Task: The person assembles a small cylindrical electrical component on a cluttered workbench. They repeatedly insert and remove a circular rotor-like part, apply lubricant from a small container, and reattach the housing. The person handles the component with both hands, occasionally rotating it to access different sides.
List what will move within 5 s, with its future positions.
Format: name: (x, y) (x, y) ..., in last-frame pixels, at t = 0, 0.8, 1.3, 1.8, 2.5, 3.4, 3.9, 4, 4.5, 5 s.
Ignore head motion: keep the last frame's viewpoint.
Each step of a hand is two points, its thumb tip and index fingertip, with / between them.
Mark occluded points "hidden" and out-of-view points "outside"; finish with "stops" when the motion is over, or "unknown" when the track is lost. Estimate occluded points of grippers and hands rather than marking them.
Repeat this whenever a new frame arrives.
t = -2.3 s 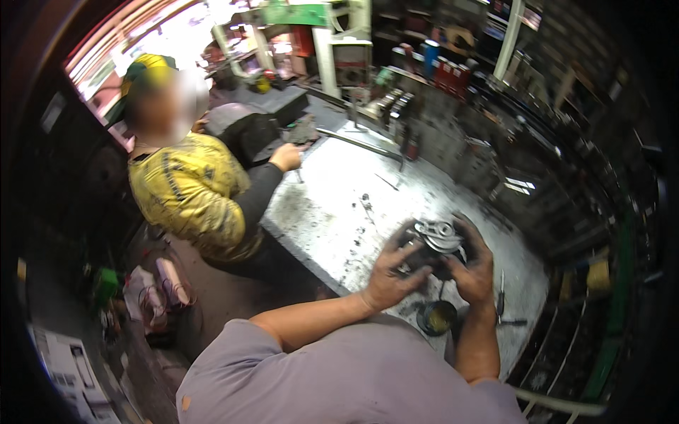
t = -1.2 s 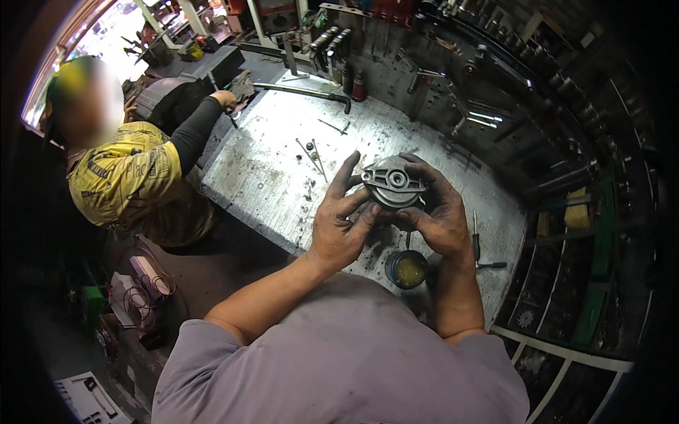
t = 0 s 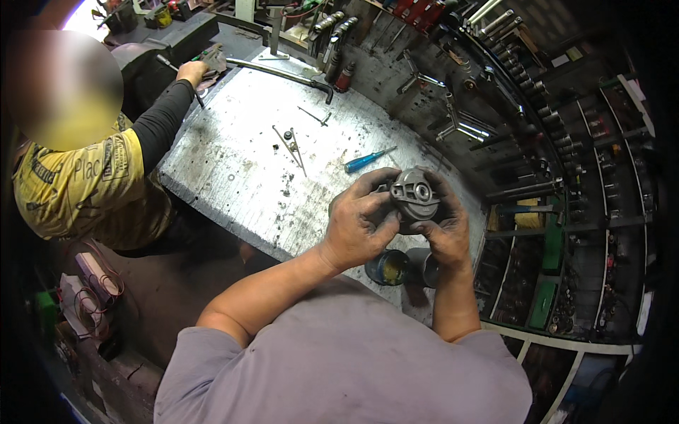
silver end cap with brush holder: (415, 195) (429, 194) (428, 192) (428, 189) (438, 164) (431, 165) (456, 174) (456, 178) (461, 201) (455, 194)
left hand: (394, 218)/(403, 191) (411, 231)/(408, 199) (408, 212)/(409, 194) (406, 204)/(402, 190) (407, 176)/(405, 166) (409, 182)/(399, 171) (403, 182)/(402, 165) (400, 182)/(401, 161) (340, 204)/(330, 163) (326, 228)/(321, 199)
right hand: (413, 231)/(425, 170) (427, 226)/(451, 170) (424, 222)/(449, 165) (426, 209)/(439, 166) (466, 160)/(437, 152) (458, 164)/(435, 151) (476, 183)/(462, 163) (475, 187)/(462, 168) (479, 211)/(466, 192) (475, 197)/(461, 180)

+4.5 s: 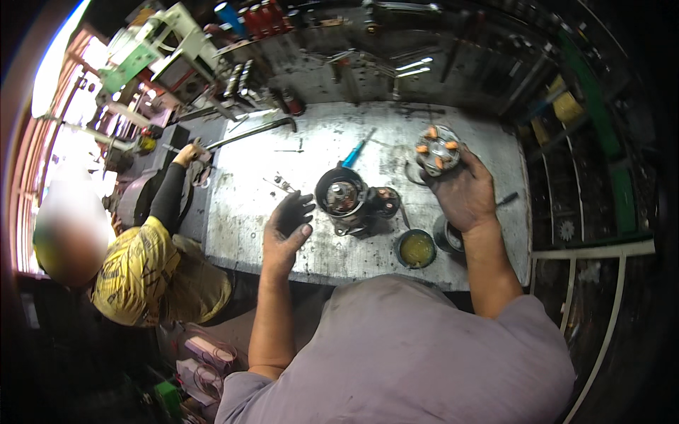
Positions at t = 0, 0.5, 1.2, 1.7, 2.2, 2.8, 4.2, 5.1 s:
silver end cap with brush holder: (438, 149) (426, 146) (428, 148) (420, 151) (420, 155) (372, 153) (360, 136) (351, 150)
left hand: (311, 225)/(297, 192) (330, 244)/(320, 220) (322, 249)/(315, 227) (342, 222)/(327, 186) (333, 216)/(334, 211) (293, 182)/(284, 139) (266, 197)/(275, 184) (325, 159)/(323, 143)
right hand: (465, 148)/(440, 137) (449, 137)/(423, 128) (455, 137)/(427, 132) (444, 141)/(412, 138) (443, 144)/(412, 141) (391, 180)/(339, 119) (395, 130)/(353, 129) (364, 166)/(358, 134)

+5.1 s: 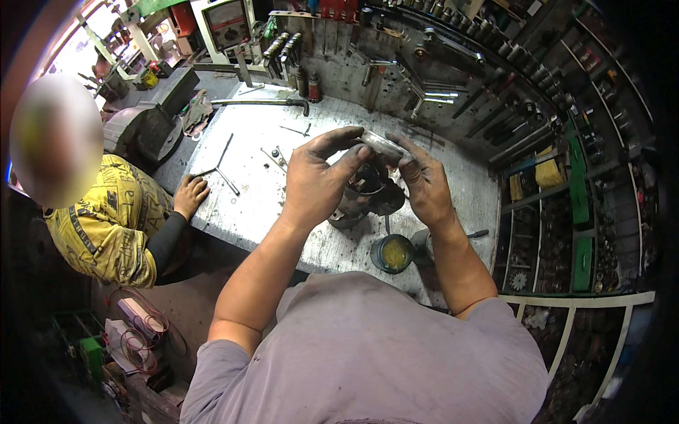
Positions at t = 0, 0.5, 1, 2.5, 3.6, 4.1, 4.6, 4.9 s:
silver end cap with brush holder: (385, 149) (393, 142) (382, 159) (377, 171) (380, 175) (380, 170) (377, 174) (376, 178)
left hand: (363, 149)/(359, 134) (372, 129)/(371, 124) (351, 157)/(356, 144) (356, 203)/(336, 167) (364, 205)/(358, 187) (362, 204)/(354, 187) (351, 190)/(344, 180) (351, 196)/(348, 183)
right hand: (399, 166)/(388, 137) (430, 140)/(385, 142) (397, 186)/(390, 142) (383, 198)/(384, 157) (392, 202)/(391, 158) (394, 191)/(392, 153) (387, 200)/(387, 159) (388, 204)/(387, 159)

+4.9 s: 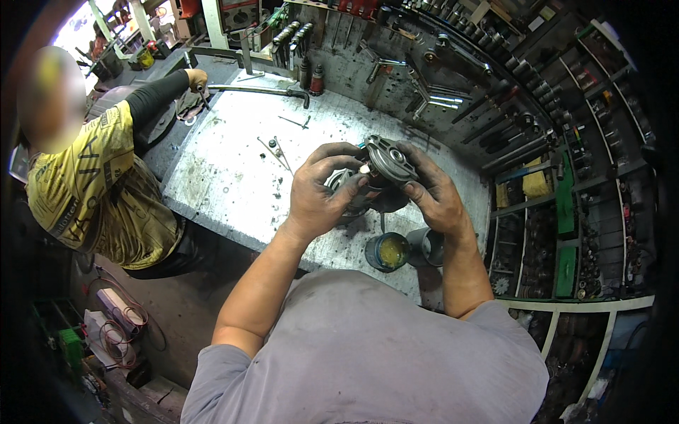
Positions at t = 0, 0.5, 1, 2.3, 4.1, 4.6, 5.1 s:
silver end cap with brush holder: (389, 160) (392, 161) (392, 166) (391, 164) (378, 173) (365, 175) (349, 179)
left hand: (362, 177)/(361, 164) (363, 184)/(360, 171) (368, 191)/(362, 180) (369, 194)/(360, 181) (387, 204)/(377, 146) (389, 216)/(348, 154) (379, 213)/(318, 153)
right hand: (400, 187)/(399, 144) (405, 188)/(405, 145) (403, 192)/(404, 148) (403, 191)/(402, 146) (391, 196)/(390, 139) (384, 164)/(362, 151) (378, 157)/(363, 156)

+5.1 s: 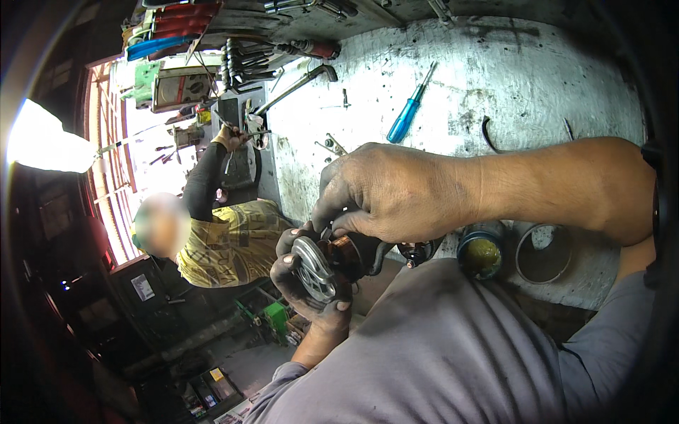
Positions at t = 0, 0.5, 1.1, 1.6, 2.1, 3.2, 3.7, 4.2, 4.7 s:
silver end cap with brush holder: (314, 269) (314, 270) (308, 272) (313, 265) (317, 263) (320, 266) (321, 262) (327, 247) (340, 228)
left hand: (349, 306)/(278, 251) (350, 293)/(278, 253) (324, 318)/(280, 254) (348, 304)/(282, 248) (355, 292)/(288, 247) (359, 301)/(292, 256) (365, 291)/(303, 250) (369, 278)/(312, 229) (347, 267)/(308, 199)
right hand: (336, 229)/(326, 226) (343, 236)/(315, 226) (339, 240)/(327, 228) (335, 239)/(333, 230) (333, 229)/(330, 224) (327, 218)/(321, 215) (374, 234)/(341, 226) (369, 243)/(336, 214) (375, 260)/(349, 184)

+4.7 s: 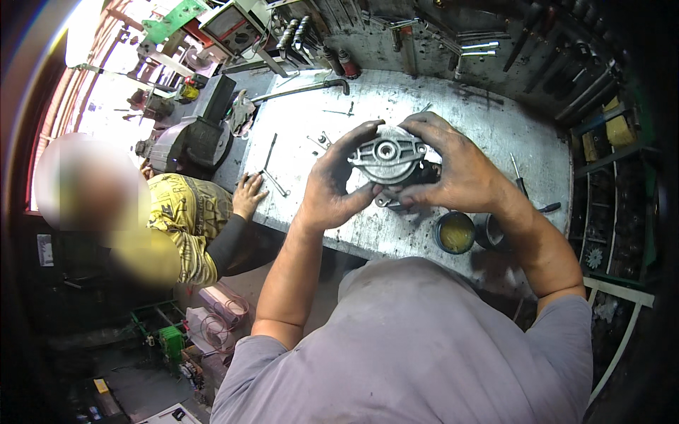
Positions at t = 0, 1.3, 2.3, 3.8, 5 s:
silver end cap with brush holder: (387, 155) (382, 129) (387, 134) (386, 137) (354, 85)
black cylindrical starter motor body: (393, 188) (400, 168) (396, 182) (395, 182) (382, 135)
left hand: (384, 192)/(368, 126) (376, 164)/(374, 100) (380, 172)/(381, 107) (379, 164)/(366, 113) (387, 165)/(391, 114)
right hand: (407, 190)/(405, 125) (409, 179)/(441, 146) (452, 176)/(465, 126) (409, 158)/(411, 105) (420, 193)/(441, 129)

